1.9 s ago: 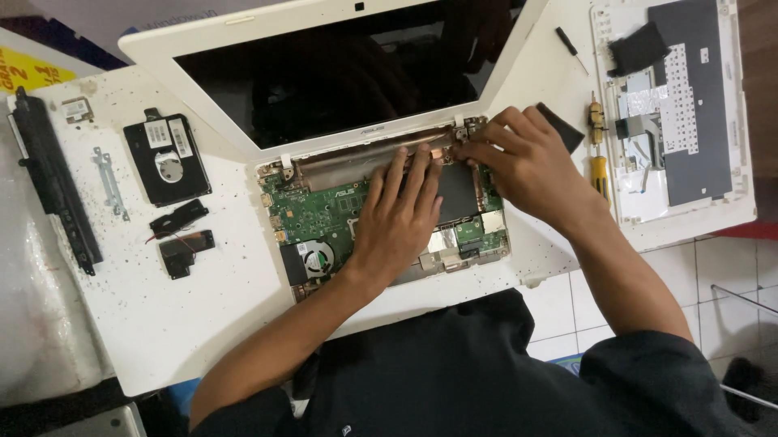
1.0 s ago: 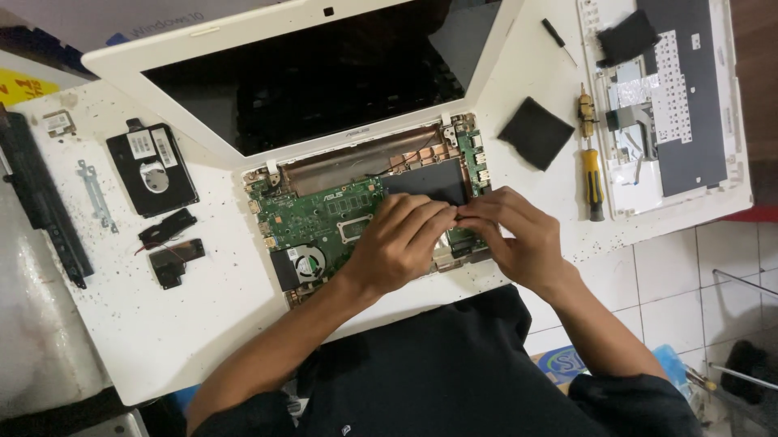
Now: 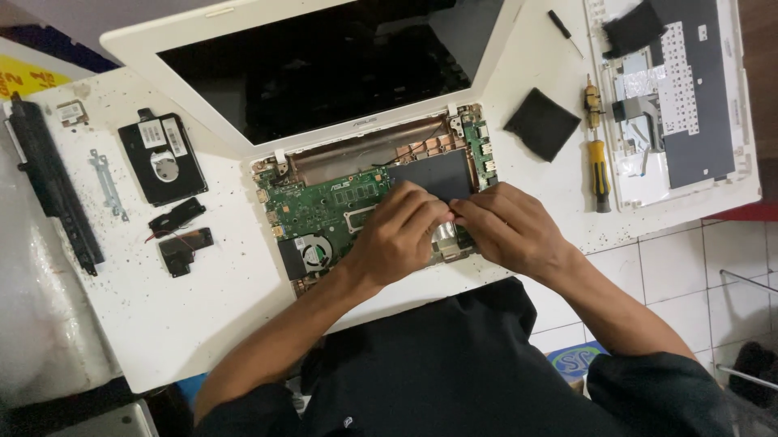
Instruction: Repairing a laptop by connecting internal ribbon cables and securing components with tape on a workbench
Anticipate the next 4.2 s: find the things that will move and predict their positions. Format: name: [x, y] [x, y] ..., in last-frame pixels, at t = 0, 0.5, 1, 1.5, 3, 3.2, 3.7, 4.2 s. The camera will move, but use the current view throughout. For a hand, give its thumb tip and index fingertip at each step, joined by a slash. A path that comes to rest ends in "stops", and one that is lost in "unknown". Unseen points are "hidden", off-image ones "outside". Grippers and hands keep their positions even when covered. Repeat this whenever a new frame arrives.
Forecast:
small black brush: hidden hidden [449, 203] [484, 160] [465, 148] hidden hidden hidden
left hand: [449, 211]/[452, 219] [437, 200]/[437, 213] [440, 203]/[431, 212] [438, 200]/[439, 205] [434, 191]/[428, 154] [435, 190]/[423, 152] stops
right hand: [456, 213]/[449, 206] [457, 213]/[447, 207] [440, 210]/[435, 193] [474, 163]/[474, 156] [459, 145]/[460, 140] [454, 142]/[450, 141] [460, 141]/[453, 142] [468, 134]/[455, 140]

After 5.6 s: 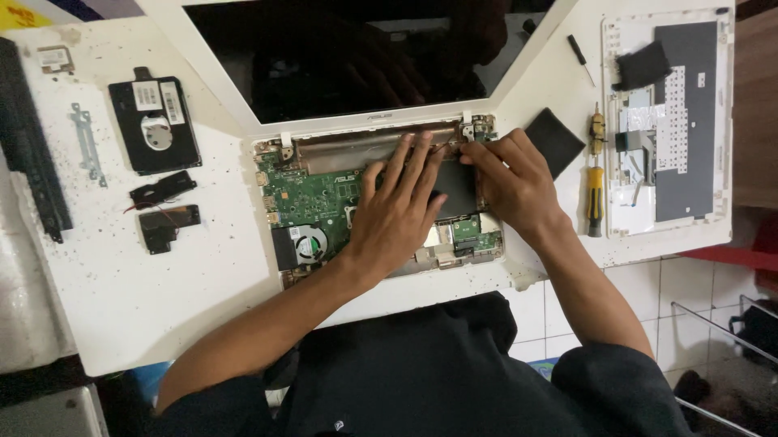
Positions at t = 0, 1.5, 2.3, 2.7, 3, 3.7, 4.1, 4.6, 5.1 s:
right hand: [468, 150]/[460, 147] [449, 153]/[461, 150] [458, 157]/[455, 150] [459, 150]/[455, 146] [449, 150]/[453, 147] [452, 144]/[463, 139] [442, 149]/[444, 143] [447, 152]/[443, 153] [456, 148]/[452, 147]

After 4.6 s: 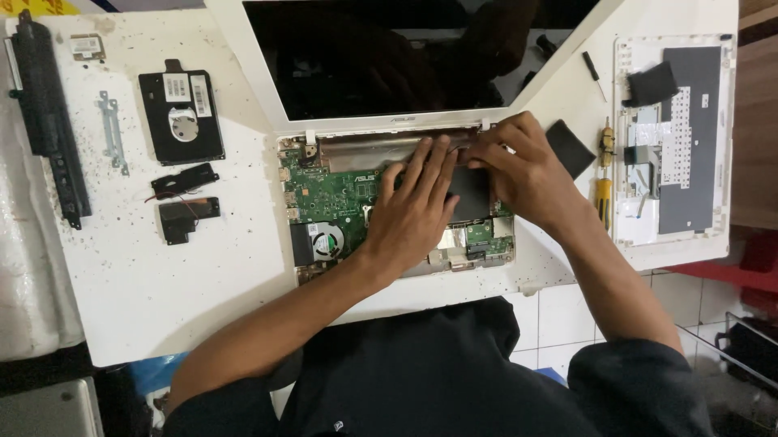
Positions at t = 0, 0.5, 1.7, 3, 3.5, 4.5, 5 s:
small black brush: hidden hidden [532, 177] [493, 121] [489, 135] [552, 161] [584, 175]
left hand: [458, 195]/[454, 154] [455, 193]/[450, 150] [422, 221]/[453, 137] [399, 221]/[453, 140] [401, 228]/[451, 148] [410, 234]/[455, 144] [417, 219]/[463, 141]
right hand: [470, 154]/[466, 155] [478, 151]/[474, 150] [525, 186]/[534, 174] [519, 121]/[501, 121] [516, 133]/[499, 134] [498, 144]/[490, 136] [591, 182]/[589, 175]

